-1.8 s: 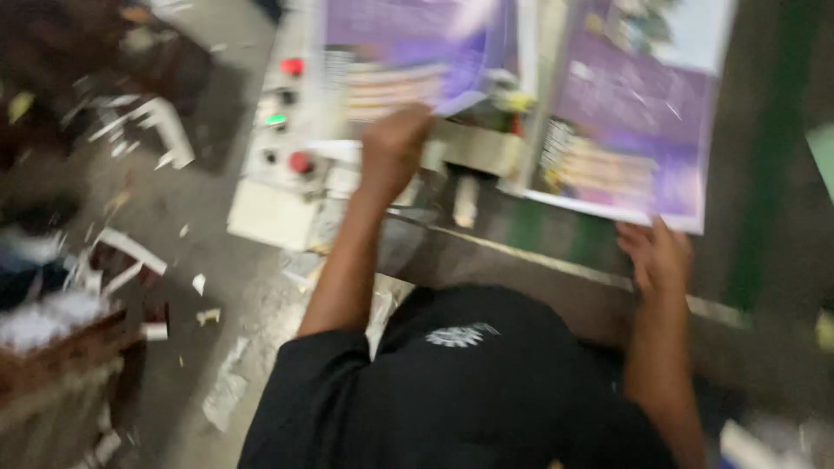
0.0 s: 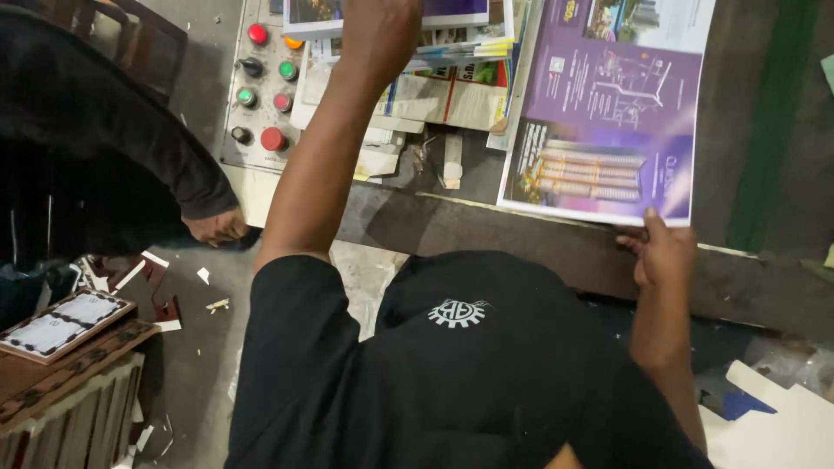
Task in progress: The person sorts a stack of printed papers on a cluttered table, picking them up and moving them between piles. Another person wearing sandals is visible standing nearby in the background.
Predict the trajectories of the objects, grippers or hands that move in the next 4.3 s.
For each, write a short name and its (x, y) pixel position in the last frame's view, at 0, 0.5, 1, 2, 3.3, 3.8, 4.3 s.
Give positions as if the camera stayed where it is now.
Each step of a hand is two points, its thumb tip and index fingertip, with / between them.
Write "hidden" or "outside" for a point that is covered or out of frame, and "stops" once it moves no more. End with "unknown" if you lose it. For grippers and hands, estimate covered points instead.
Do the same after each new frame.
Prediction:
purple brochure sheet: (615, 89) (507, 163) (507, 163) hidden hidden hidden hidden
purple brochure sheet: hidden outside (481, 71) (615, 134) hidden hidden hidden
purple brochure sheet: hidden hidden (312, 4) hidden (526, 53) (567, 85) (610, 119)
right hand: (649, 210)/(648, 203) (648, 214)/(644, 199) (575, 152)/(559, 158) (645, 261)/(650, 247) (640, 152)/(618, 152) unknown

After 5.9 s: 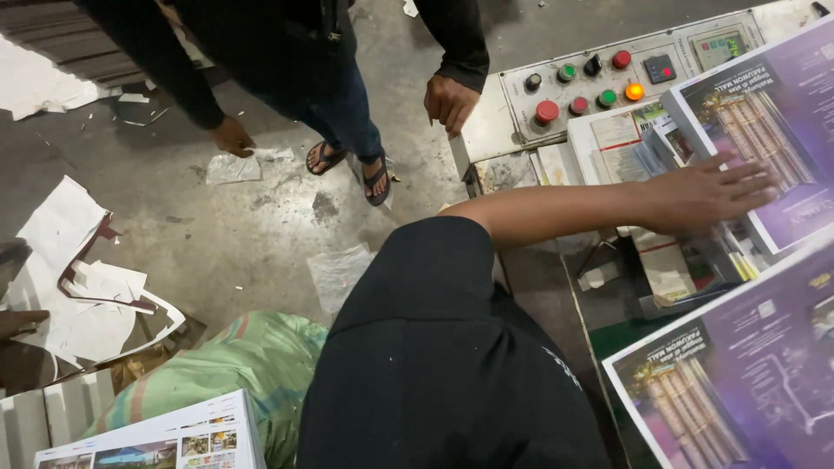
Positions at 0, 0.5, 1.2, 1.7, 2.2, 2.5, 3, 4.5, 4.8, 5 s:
purple brochure sheet: (775, 124) (795, 114) (757, 206) (815, 178) (773, 285) (764, 365) (729, 397) hidden hidden outside
purple brochure sheet: hidden hidden hidden hidden (768, 143) (768, 143) (819, 207) hidden (771, 409) (787, 392)
left hand: (724, 236)/(772, 200) (760, 177)/(768, 174) (731, 240)/(728, 226) (748, 199)/(777, 191) (686, 372)/(717, 371) (728, 264)/(751, 254) (714, 236)/(732, 232) (722, 303)/(739, 295) (731, 287)/(780, 233) (722, 234)/(764, 209)

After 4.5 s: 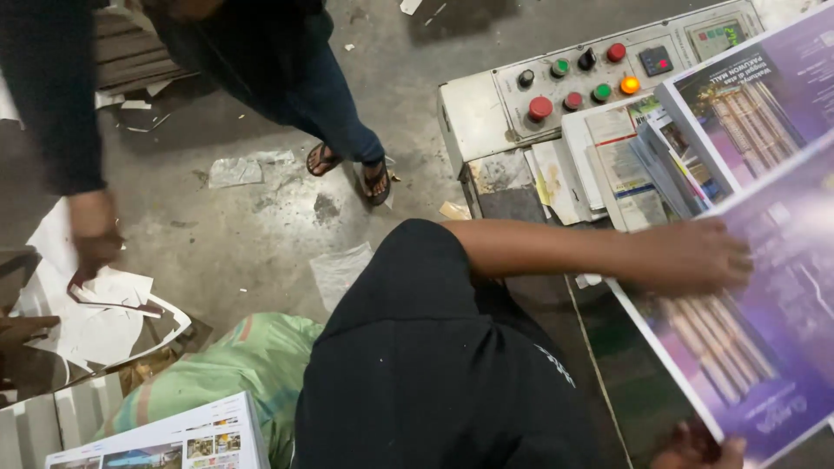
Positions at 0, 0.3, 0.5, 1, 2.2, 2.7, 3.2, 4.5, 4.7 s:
purple brochure sheet: hidden (776, 404) (792, 386) outside hidden hidden hidden hidden hidden
purple brochure sheet: (769, 98) (769, 98) (769, 98) (786, 204) hidden hidden (829, 379) hidden hidden
purple brochure sheet: hidden hidden hidden hidden (822, 90) outside hidden (821, 339) (790, 393)
left hand: (723, 297)/(740, 287) (732, 280)/(781, 222) (722, 225)/(764, 198) (771, 202)/(769, 199) (749, 223)/(777, 208) (776, 193)/(775, 188) unknown

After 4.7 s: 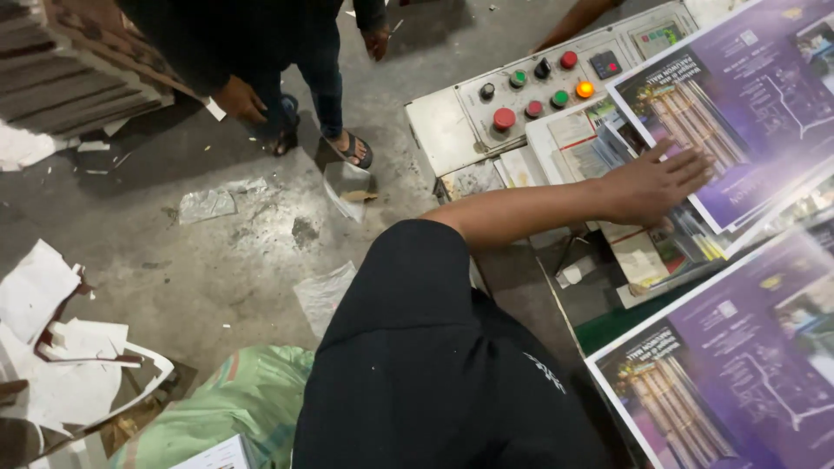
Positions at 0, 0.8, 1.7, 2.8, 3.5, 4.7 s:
purple brochure sheet: (743, 371) (773, 363) outside hidden hidden hidden
purple brochure sheet: (756, 98) (711, 178) (788, 267) (753, 370) (793, 319) (793, 319)
purple brochure sheet: hidden hidden (806, 104) hidden outside (784, 387)
left hand: (674, 228)/(708, 171) (704, 210)/(694, 203) (674, 392)/(706, 373) unknown
right hand: (680, 447)/(677, 427) (698, 440)/(700, 431) (716, 402)/(695, 393) outside (707, 421)/(715, 415) outside

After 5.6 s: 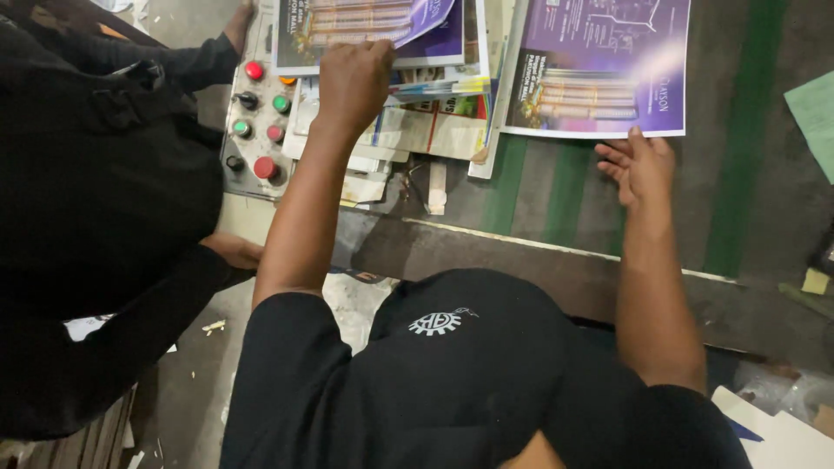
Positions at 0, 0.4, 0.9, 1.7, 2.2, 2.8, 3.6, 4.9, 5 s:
purple brochure sheet: (602, 39) (631, 26) (631, 26) hidden hidden hidden hidden hidden hidden
purple brochure sheet: (365, 20) (436, 40) (560, 66) (597, 66) (611, 35) (611, 35) hidden hidden hidden
purple brochure sheet: hidden (303, 33) (303, 33) (379, 20) (423, 5) (565, 68) (591, 86) outside outside
purple brochure sheet: hidden hidden hidden hidden hidden outside hidden (583, 83) (587, 103)
left hand: (383, 57)/(382, 59) (473, 120)/(477, 97) (436, 86)/(440, 64) (372, 14)/(369, 16) (457, 84)/(460, 60) (453, 74)/(453, 56) unknown
right hand: (634, 131)/(626, 130) (559, 176)/(554, 160) (637, 198)/(638, 187) (628, 179)/(624, 174) (597, 195)/(594, 180) (661, 203)/(652, 207) (628, 214)/(628, 205) (671, 218)/(675, 197) (676, 227)/(679, 205)

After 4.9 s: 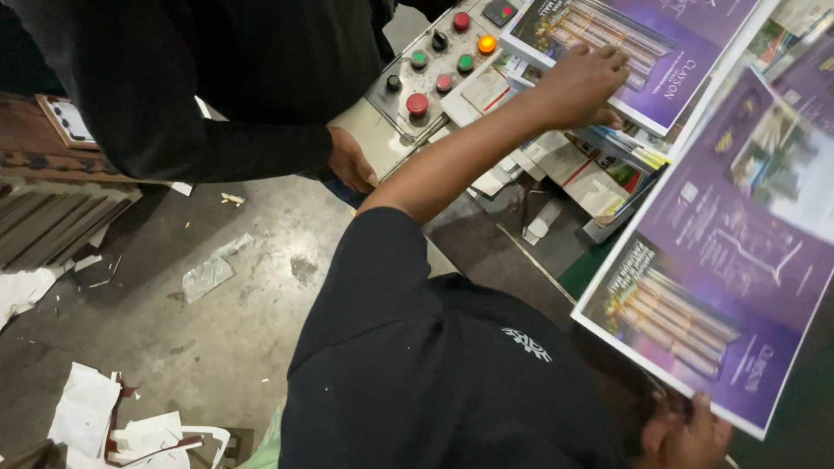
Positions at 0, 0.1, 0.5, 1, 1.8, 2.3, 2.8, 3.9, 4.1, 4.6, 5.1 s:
purple brochure sheet: (723, 248) (712, 264) (692, 273) (737, 251) outside outside hidden hidden hidden hidden hidden
purple brochure sheet: (652, 33) (652, 33) (636, 2) (617, 92) (723, 138) (709, 218) (702, 272) (755, 285) hidden hidden hidden
purple brochure sheet: hidden hidden hidden hidden (823, 94) (823, 94) (715, 98) (625, 180) (659, 197) (687, 240) (707, 269)
purple brochure sheet: hidden hidden hidden hidden hidden hidden hidden (558, 22) (558, 22) (558, 22) outside
left hand: (620, 110)/(622, 76) (608, 95)/(605, 68) (613, 57)/(606, 54) (599, 135)/(602, 128) (646, 231)/(662, 219) (612, 162)/(622, 159) (591, 92)/(585, 83) (621, 302)/(631, 283) (618, 234)/(623, 225) (575, 103)/(574, 66) (625, 46)/(624, 43)
right hand: (699, 395)/(712, 380) (697, 404)/(708, 386) (682, 410)/(688, 396) (667, 366)/(674, 358) (642, 309)/(644, 292) (696, 360)/(699, 350) (679, 399)/(681, 391) (662, 299)/(658, 285) (700, 330)/(693, 315) unknown

